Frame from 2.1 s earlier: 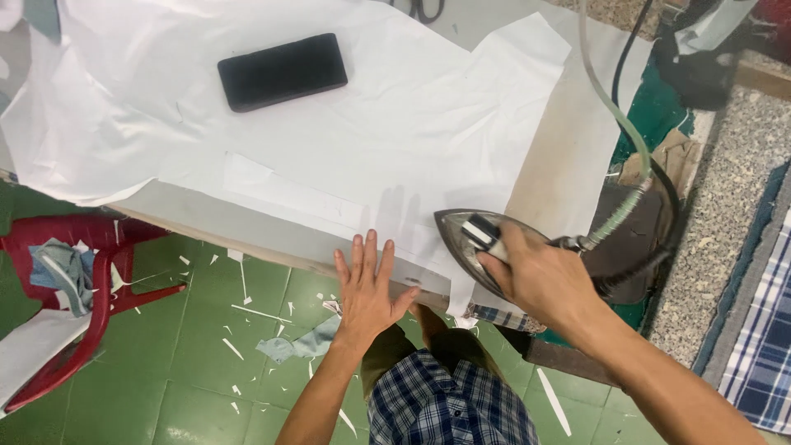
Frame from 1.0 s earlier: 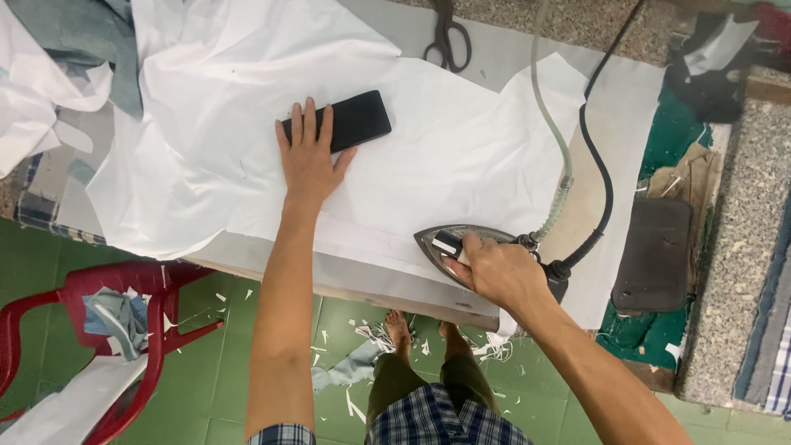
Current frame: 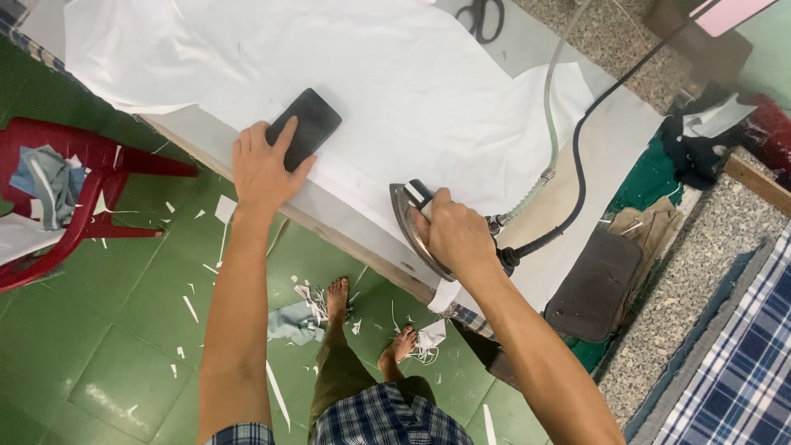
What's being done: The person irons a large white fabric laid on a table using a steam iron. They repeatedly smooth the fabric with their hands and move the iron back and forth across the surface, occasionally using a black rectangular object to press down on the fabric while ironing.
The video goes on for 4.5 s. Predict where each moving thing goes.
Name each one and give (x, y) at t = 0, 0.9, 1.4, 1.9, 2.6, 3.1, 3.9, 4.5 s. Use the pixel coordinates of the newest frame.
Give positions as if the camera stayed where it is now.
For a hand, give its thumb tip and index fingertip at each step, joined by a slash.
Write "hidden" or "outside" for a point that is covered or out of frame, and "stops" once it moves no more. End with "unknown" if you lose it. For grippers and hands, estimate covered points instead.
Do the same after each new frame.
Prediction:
steam iron: (439, 231) (443, 234) (446, 235) (455, 235) (522, 283) (558, 275) (441, 148) (365, 157)
black rectangular block: (294, 135) (275, 114) (275, 116) (337, 157) (432, 233) (462, 235) (450, 229) (450, 229)
left hand: (313, 157)/(293, 121) (290, 138)/(273, 102) (293, 138)/(275, 101) (343, 187)/(340, 147) (437, 256)/(447, 226) (468, 262)/(472, 224) (291, 155)/(285, 117) (309, 163)/(307, 136)
right hand: (415, 213)/(440, 219) (421, 219)/(447, 222) (421, 219)/(447, 221) (423, 225)/(445, 221) (517, 265)/(536, 278) (527, 312)/(579, 292) (437, 149)/(470, 130) (334, 162)/(355, 143)

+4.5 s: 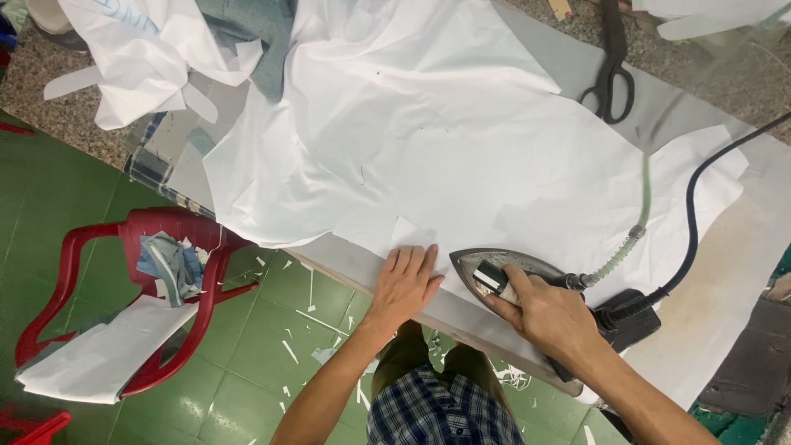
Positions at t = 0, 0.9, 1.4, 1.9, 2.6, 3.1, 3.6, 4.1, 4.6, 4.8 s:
steam iron: (522, 292) (514, 291) (511, 284) (476, 265) (475, 263) (470, 261) (450, 246) (425, 221) (408, 227) (409, 235)
left hand: (442, 277)/(436, 248) (431, 282)/(411, 239) (429, 277)/(410, 238) (429, 278)/(410, 237) (419, 273)/(398, 237) (414, 267)/(391, 230) (413, 267)/(390, 230) (408, 269)/(393, 240) (432, 282)/(397, 269) (479, 262)/(423, 257)
right hand: (492, 301)/(504, 271) (493, 303)/(505, 268) (489, 291)/(509, 266) (452, 279)/(473, 250) (451, 271)/(475, 253) (447, 269)/(472, 250) (425, 250)/(453, 235) (400, 219)/(430, 205) (385, 242)/(397, 215) (393, 242)/(389, 209)

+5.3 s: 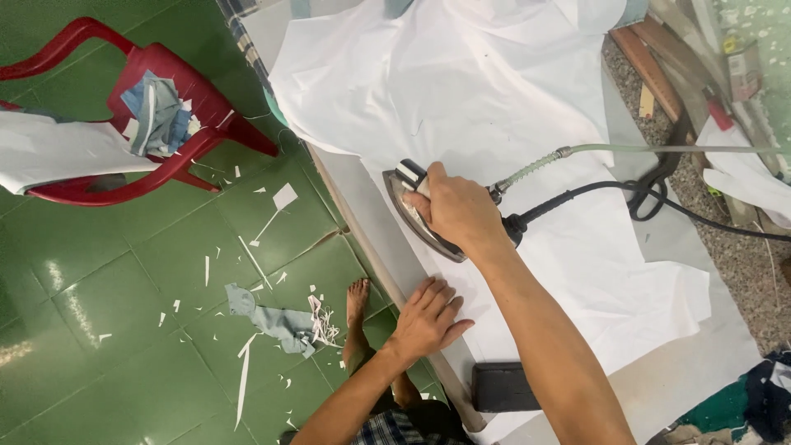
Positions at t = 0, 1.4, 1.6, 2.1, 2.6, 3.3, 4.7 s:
steam iron: (440, 213) (433, 218) (432, 219) (435, 217) (433, 214) (436, 213) (430, 185)
black rectangular block: (524, 386) (504, 340) (499, 327) (500, 328) (499, 326) (502, 321) (467, 291)
left hand: (473, 319)/(462, 299) (513, 372)/(525, 348) (509, 366)/(525, 335) (508, 366)/(522, 334) (504, 362)/(521, 330) (480, 388)/(458, 393) (460, 321)/(489, 294)
right hand: (406, 199)/(439, 195) (406, 191)/(436, 191) (411, 193)/(434, 194) (412, 194)/(426, 168) (401, 198)/(434, 192) (400, 197)/(429, 189) (392, 168)/(424, 167)

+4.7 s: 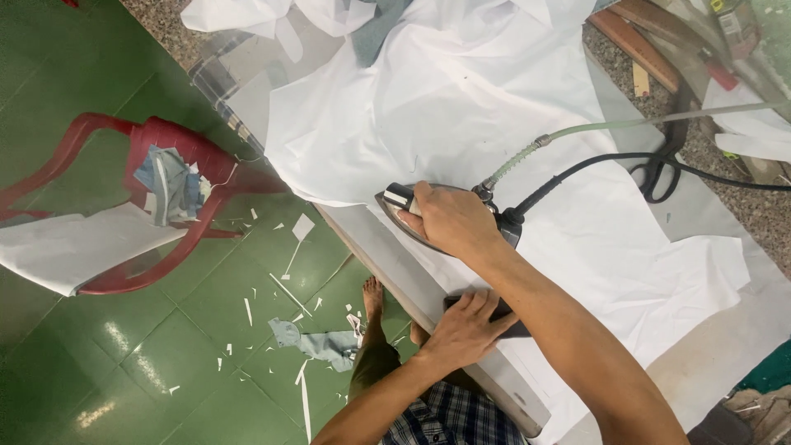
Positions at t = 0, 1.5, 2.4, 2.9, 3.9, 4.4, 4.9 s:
steam iron: (440, 220) (524, 326) (535, 352) (671, 444) (660, 434) outside (618, 409)
black rectangular block: (497, 315) (436, 223) (433, 225) (567, 393) (569, 394) (564, 377) (486, 289)
left hand: (497, 337)/(519, 309) (434, 231)/(439, 215) (435, 245)/(441, 208) (536, 399)/(576, 400) (539, 401)/(574, 398) (530, 381)/(572, 378) (462, 305)/(501, 283)
right hand: (400, 213)/(430, 203) (493, 318)/(513, 319) (507, 340)/(530, 336) (699, 424)/outside (686, 428)/(708, 438) (725, 444)/(714, 442) (600, 396)/(613, 364)

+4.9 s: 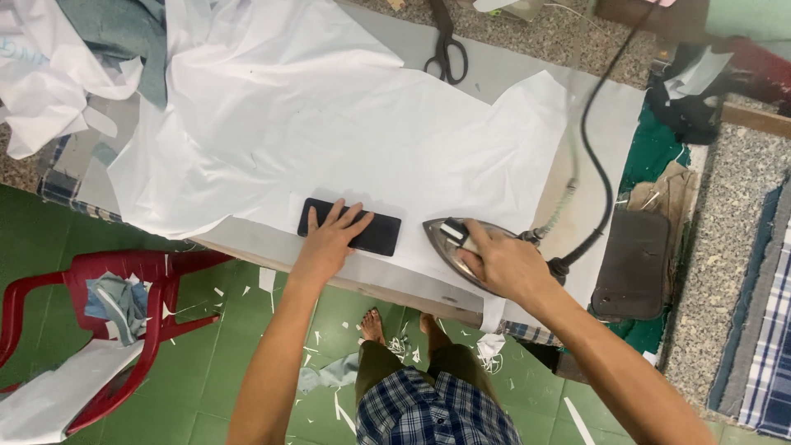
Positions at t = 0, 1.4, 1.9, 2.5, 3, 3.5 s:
steam iron: (484, 256) (477, 264) (623, 302) (379, 217) (328, 219) (297, 205)
black rectangular block: (350, 226) (326, 219) (502, 274) (489, 289) (474, 272) (423, 252)
left hand: (349, 252)/(371, 216) (334, 240)/(346, 205) (522, 292)/(514, 259) (491, 301)/(509, 287) (487, 272)/(495, 281) (429, 271)/(447, 242)
right hand: (463, 254)/(466, 224) (448, 252)/(472, 250) (611, 277)/(633, 273) (358, 220)/(363, 197) (303, 219)/(328, 203) (266, 212)/(293, 192)

